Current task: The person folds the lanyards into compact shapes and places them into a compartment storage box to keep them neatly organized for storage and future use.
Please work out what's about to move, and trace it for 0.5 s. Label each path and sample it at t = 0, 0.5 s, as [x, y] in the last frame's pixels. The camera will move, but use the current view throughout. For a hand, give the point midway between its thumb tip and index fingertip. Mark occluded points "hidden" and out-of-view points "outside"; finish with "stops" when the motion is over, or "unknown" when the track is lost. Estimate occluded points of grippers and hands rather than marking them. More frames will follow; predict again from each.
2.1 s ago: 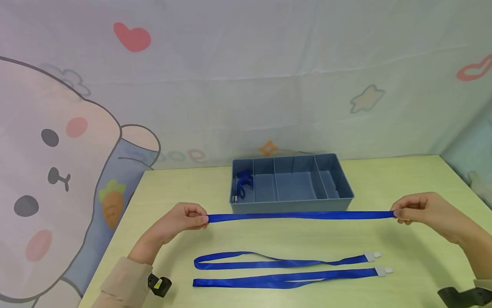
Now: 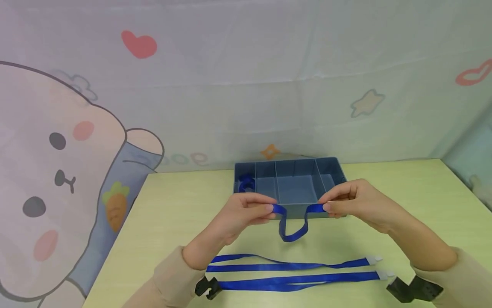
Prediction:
left hand: [270, 203] [286, 205]
right hand: [316, 203] [301, 207]

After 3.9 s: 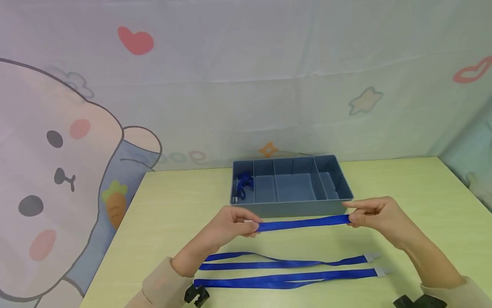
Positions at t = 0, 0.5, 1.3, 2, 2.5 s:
left hand: [257, 220] [261, 224] [272, 219] [283, 219] [293, 220]
right hand: [337, 208] [339, 219] [329, 217] [313, 218] [300, 221]

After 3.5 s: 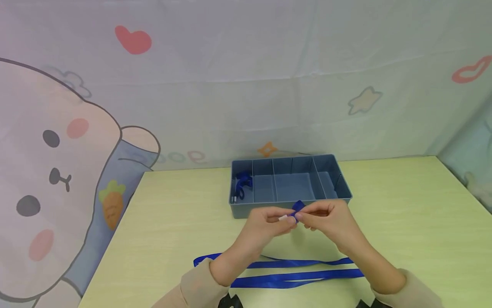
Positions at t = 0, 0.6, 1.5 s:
blue lanyard with white clip: [298, 210] [299, 216] [306, 218]
left hand: [291, 212] [285, 215] [286, 222]
right hand: [293, 212] [304, 212] [308, 207]

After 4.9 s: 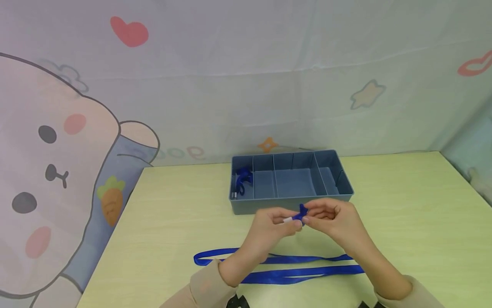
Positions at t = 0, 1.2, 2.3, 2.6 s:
blue lanyard with white clip: [301, 214] [305, 224] [300, 221] [296, 216]
left hand: [296, 215] [292, 219] [289, 219] [285, 213]
right hand: [298, 210] [301, 220] [298, 215] [305, 201]

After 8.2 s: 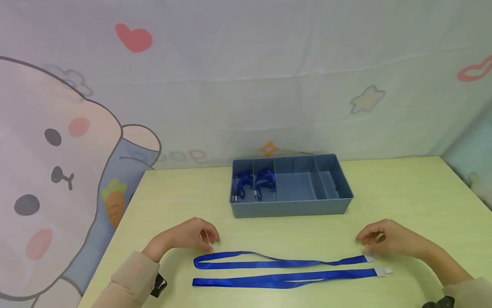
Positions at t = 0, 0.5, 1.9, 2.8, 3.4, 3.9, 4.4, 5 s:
blue lanyard with white clip: [284, 263] [285, 261] [293, 228] [294, 218] [301, 217] [306, 227] [303, 232] [301, 240]
left hand: [217, 241] [211, 251] [206, 225] [207, 215] [214, 215] [228, 217] [249, 213] [283, 212]
right hand: [353, 239] [355, 256] [373, 224] [375, 220] [380, 210] [377, 202] [358, 201] [322, 206]

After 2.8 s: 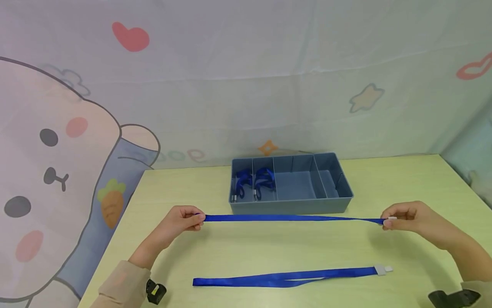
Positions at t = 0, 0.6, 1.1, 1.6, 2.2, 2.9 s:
blue lanyard with white clip: [294, 217] [301, 216] [305, 226] [302, 232] [300, 240] [302, 225]
left hand: [206, 215] [213, 214] [228, 216] [249, 213] [282, 212] [296, 211]
right hand: [374, 219] [379, 209] [376, 201] [357, 200] [322, 205] [300, 208]

